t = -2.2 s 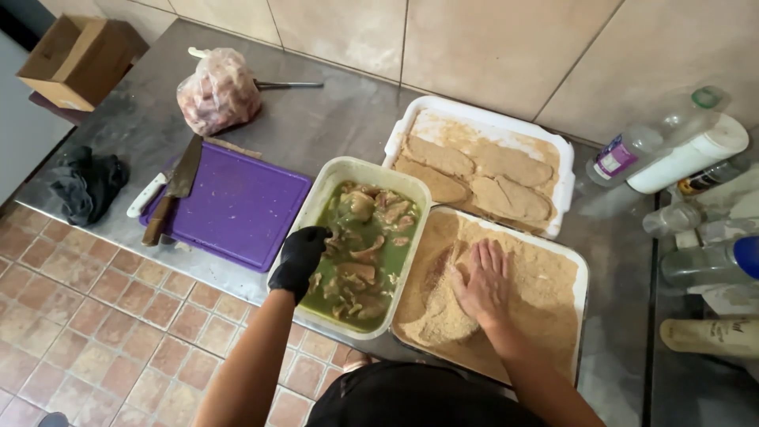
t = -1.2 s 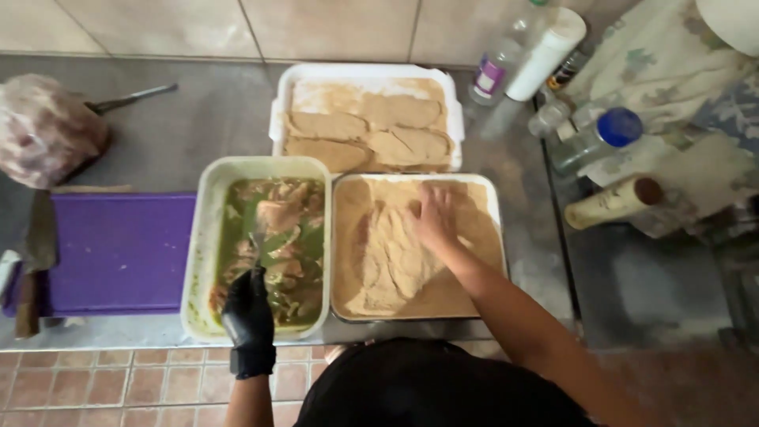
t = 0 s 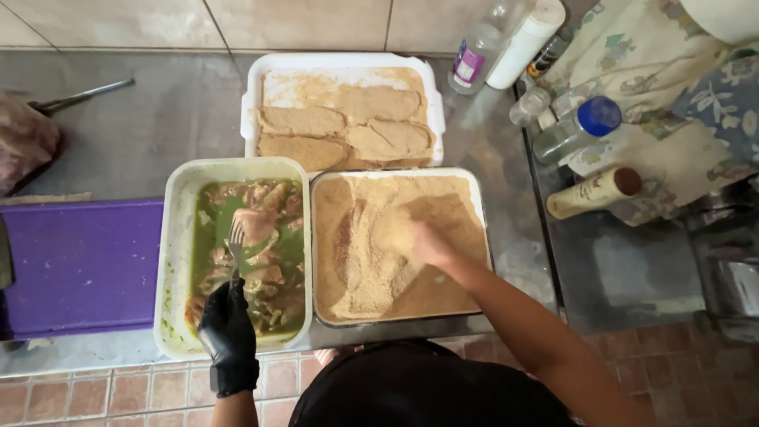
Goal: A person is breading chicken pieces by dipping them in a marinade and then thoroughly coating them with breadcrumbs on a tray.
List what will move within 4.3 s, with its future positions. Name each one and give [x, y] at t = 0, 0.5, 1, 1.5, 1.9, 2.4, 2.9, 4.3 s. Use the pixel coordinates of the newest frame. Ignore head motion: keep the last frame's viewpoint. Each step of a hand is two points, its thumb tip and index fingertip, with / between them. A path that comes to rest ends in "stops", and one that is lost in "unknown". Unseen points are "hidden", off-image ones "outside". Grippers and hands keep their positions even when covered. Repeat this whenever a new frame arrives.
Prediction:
breaded chicken fillet: [387, 255] [376, 240] [379, 242] [393, 245] [413, 242] [400, 238] [390, 243] [414, 227]
right hand: [411, 227]/[393, 214] [358, 216]/[377, 180] [357, 245]/[373, 206] [393, 226]/[403, 216] [427, 230]/[418, 223] [460, 224]/[460, 214] [369, 213]/[388, 181] [429, 218]/[418, 203]

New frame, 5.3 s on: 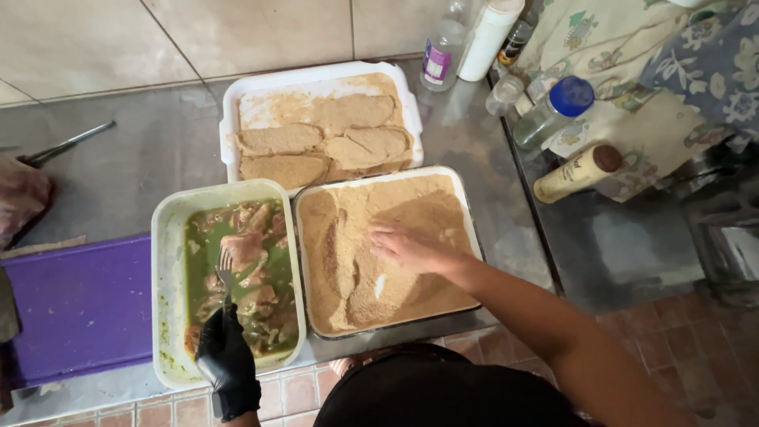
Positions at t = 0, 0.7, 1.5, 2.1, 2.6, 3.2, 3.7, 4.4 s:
breaded chicken fillet: [394, 261] [396, 241] [398, 247] [379, 254] [379, 254] [363, 256] [366, 257] [384, 237]
right hand: [373, 246]/[365, 231] [368, 235]/[370, 198] [386, 236]/[403, 228] [395, 303]/[395, 242] [396, 227]/[367, 213] [337, 225]/[345, 187] [352, 241]/[356, 206] [391, 245]/[397, 242]

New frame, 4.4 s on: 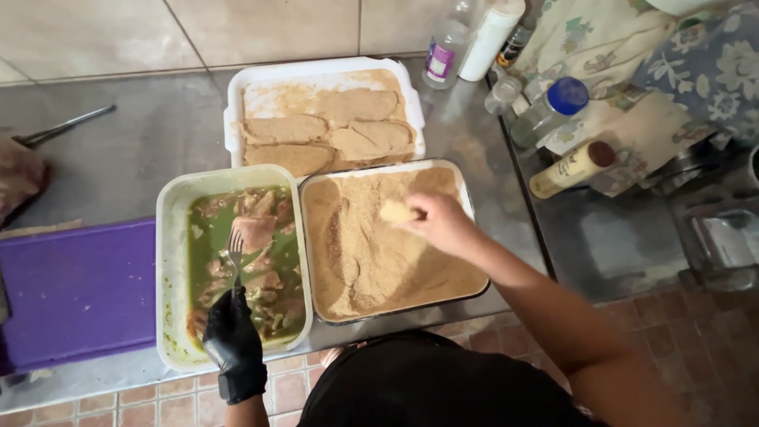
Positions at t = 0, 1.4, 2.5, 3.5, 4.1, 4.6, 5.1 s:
breaded chicken fillet: [396, 218] [377, 243] [412, 220] [391, 224] [397, 228] [402, 231] [401, 224]
right hand: [401, 229]/[406, 226] [350, 213]/[373, 177] [426, 219]/[416, 208] [389, 201]/[393, 175] [376, 230]/[379, 201] [407, 203]/[429, 203] [418, 230]/[418, 230]

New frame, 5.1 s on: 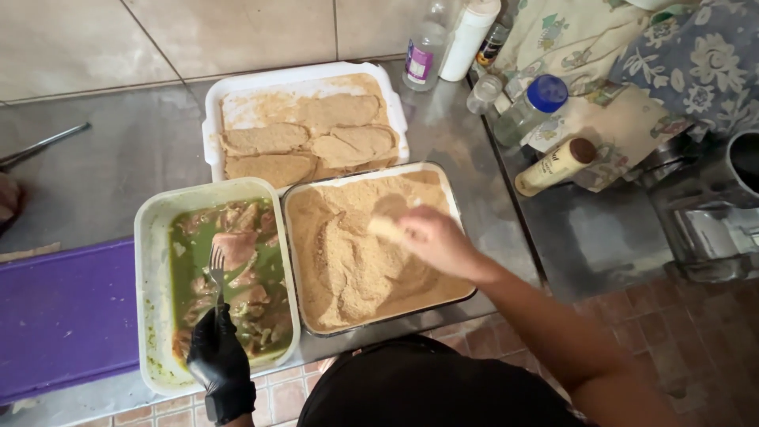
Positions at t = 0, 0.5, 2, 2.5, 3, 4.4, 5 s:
breaded chicken fillet: [384, 231] [372, 249] [379, 249] [386, 245] [330, 120] [260, 135] [260, 135]
breaded chicken fillet: [334, 262] [334, 262] [334, 262] [334, 262] [334, 262] [344, 250] [381, 239]
right hand: [401, 237]/[401, 237] [408, 230]/[404, 219] [375, 219]/[379, 212] [397, 234]/[408, 230] [329, 111]/[328, 106] [344, 237]/[343, 221] [335, 324]/[311, 272]

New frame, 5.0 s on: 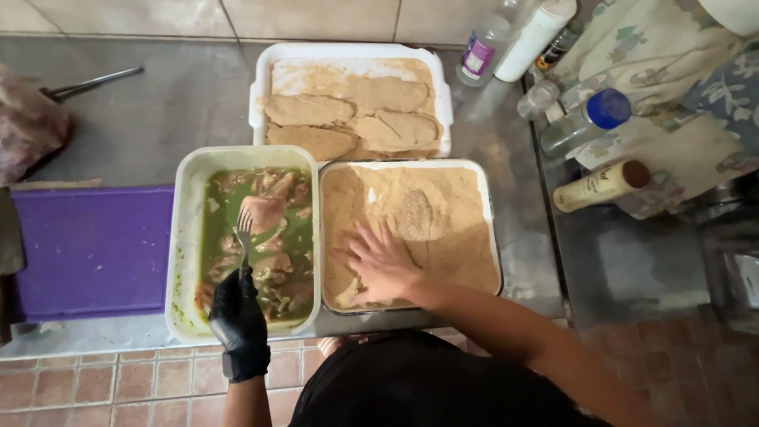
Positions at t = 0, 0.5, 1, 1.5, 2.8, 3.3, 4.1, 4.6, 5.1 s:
breaded chicken fillet: [406, 231] [406, 231] [411, 226] [411, 235] [390, 251] [391, 241] [396, 235] [399, 228] [388, 240]
right hand: [352, 306]/[336, 252] [415, 211]/[407, 208] [388, 214]/[396, 179] [399, 212]/[398, 198] [414, 220]/[396, 199] [372, 208]/[388, 171] [394, 206]/[412, 203] [404, 228]/[399, 221] [421, 233]/[428, 211]

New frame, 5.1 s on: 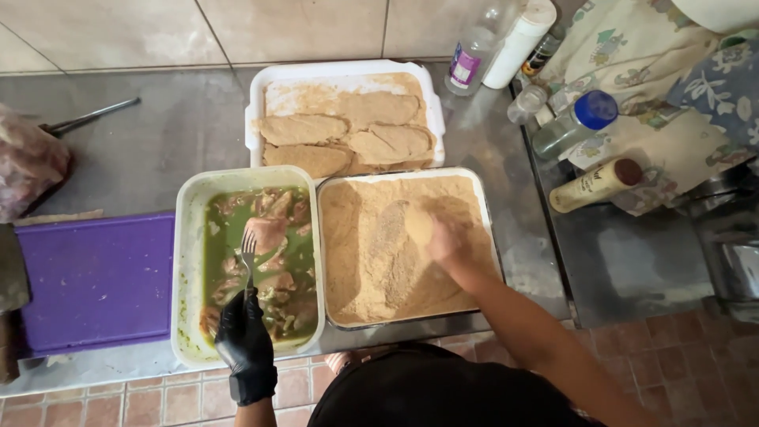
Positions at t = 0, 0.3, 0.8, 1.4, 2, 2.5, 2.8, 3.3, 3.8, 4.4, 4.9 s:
breaded chicken fillet: [390, 249] [390, 249] [381, 251] [392, 246] [418, 229] [418, 236] [418, 236] [423, 235] [423, 244] [424, 217] [393, 247]
right hand: [422, 243]/[428, 221] [396, 213]/[382, 189] [354, 225]/[357, 195] [392, 207]/[408, 198] [423, 254]/[436, 262] [363, 270]/[366, 263] [416, 213]/[418, 202] [398, 220]/[419, 186] [415, 216]/[421, 194] [432, 228]/[431, 220] [441, 228]/[438, 223]

